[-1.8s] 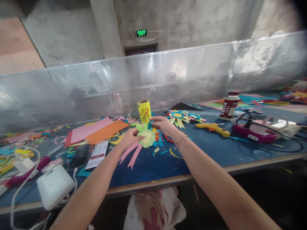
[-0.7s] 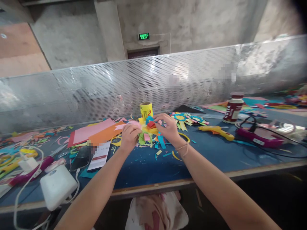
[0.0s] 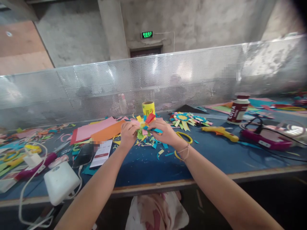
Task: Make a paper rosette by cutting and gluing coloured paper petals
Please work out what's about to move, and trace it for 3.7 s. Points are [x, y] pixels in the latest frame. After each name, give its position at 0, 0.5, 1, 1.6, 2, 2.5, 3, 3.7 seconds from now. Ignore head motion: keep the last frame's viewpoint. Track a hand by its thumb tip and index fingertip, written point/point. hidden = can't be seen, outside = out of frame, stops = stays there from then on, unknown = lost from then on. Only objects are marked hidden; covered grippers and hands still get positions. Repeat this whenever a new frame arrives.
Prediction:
green paper rosette with pink tails: [143, 127] [144, 130] [150, 133] [151, 135] stops
left hand: [139, 128]/[141, 129] [143, 130]/[143, 132] [150, 133]/[149, 129] [152, 135]/[150, 127] stops
right hand: [152, 131]/[148, 131] [153, 132]/[146, 131] [156, 123]/[151, 117] [153, 121]/[151, 122] [153, 121]/[153, 123] [153, 123]/[153, 124] [150, 129]/[149, 124] [150, 130]/[148, 124]

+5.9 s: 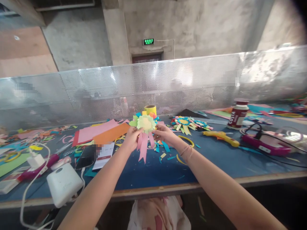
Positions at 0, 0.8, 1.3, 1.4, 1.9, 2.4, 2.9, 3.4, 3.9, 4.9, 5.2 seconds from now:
green paper rosette with pink tails: [146, 126] [148, 125] [147, 125] [148, 126] [148, 126] [147, 126] [146, 126] [143, 125] [142, 125] [147, 129] [152, 127]
left hand: [146, 128]/[144, 124] [146, 130]/[144, 126] [147, 130]/[144, 127] [147, 131]/[144, 128] [147, 131]/[145, 128] [151, 134]/[148, 130] [148, 132]/[146, 129] [145, 132]/[143, 129] [144, 131]/[142, 129] [150, 136]/[147, 130] [147, 134]/[146, 130]
right hand: [151, 131]/[152, 128] [152, 130]/[153, 128] [151, 134]/[151, 127] [151, 134]/[152, 127] [151, 135]/[151, 128] [150, 133]/[150, 128] [152, 135]/[151, 128] [152, 137]/[152, 130] [151, 142]/[150, 137] [153, 131]/[154, 126] [156, 127]/[156, 125]

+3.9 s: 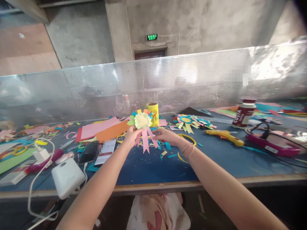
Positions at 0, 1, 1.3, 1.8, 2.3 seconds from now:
green paper rosette with pink tails: [143, 123] [149, 127] [153, 125] [152, 137] [150, 131]
left hand: [145, 129]/[143, 126] [151, 133]/[149, 128] [148, 131]/[147, 127] [131, 126]/[131, 126] [143, 127]/[141, 127]
right hand: [152, 139]/[152, 135] [154, 129]/[155, 124] [157, 125]/[157, 122] [154, 138]/[155, 135] [152, 131]/[154, 128]

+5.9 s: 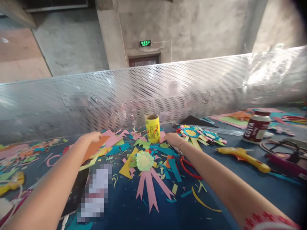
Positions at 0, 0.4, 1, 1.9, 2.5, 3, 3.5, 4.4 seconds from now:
small pink paper rectangle: [163, 136] [168, 134] [154, 141] [138, 141] [131, 141] [129, 139] [129, 140] [135, 141]
scissors with red and yellow handles: [188, 164] [188, 164] [188, 164] [188, 167] [180, 152] [182, 155] [185, 159] [170, 152]
right hand: [168, 139]/[166, 140] [174, 131]/[173, 132] [166, 141]/[163, 138] [180, 159]/[179, 156] [176, 149]/[179, 151] unknown

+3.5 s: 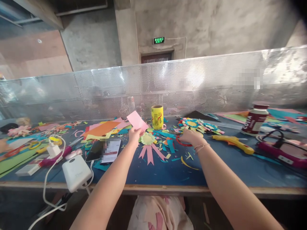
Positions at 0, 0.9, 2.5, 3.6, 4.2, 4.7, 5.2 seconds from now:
small pink paper rectangle: [137, 121] [142, 121] [147, 122] [138, 119] [137, 119] [140, 120] [139, 120]
scissors with red and yellow handles: [181, 139] [169, 130] [172, 122] [160, 135] stops
left hand: [143, 128]/[140, 127] [144, 126]/[143, 124] [150, 127]/[149, 126] [143, 125]/[141, 123] [143, 124]/[140, 124] [147, 126]/[143, 124] [146, 125]/[143, 124]
right hand: [181, 139]/[183, 134] [168, 134]/[170, 129] [168, 127]/[172, 123] [154, 134]/[155, 133] [153, 134]/[158, 137] stops

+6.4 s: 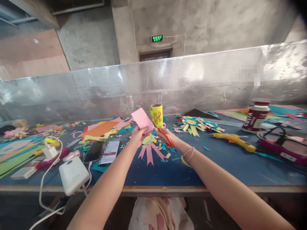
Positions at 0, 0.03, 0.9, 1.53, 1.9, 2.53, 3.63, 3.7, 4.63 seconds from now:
small pink paper rectangle: [142, 120] [142, 120] [132, 117] [137, 117] [137, 117] [136, 117] [140, 119] stops
left hand: [150, 126]/[148, 125] [150, 126]/[148, 125] [140, 122]/[137, 123] [145, 124]/[142, 123] [145, 124]/[142, 123] [144, 123]/[141, 123] [146, 125]/[144, 124] stops

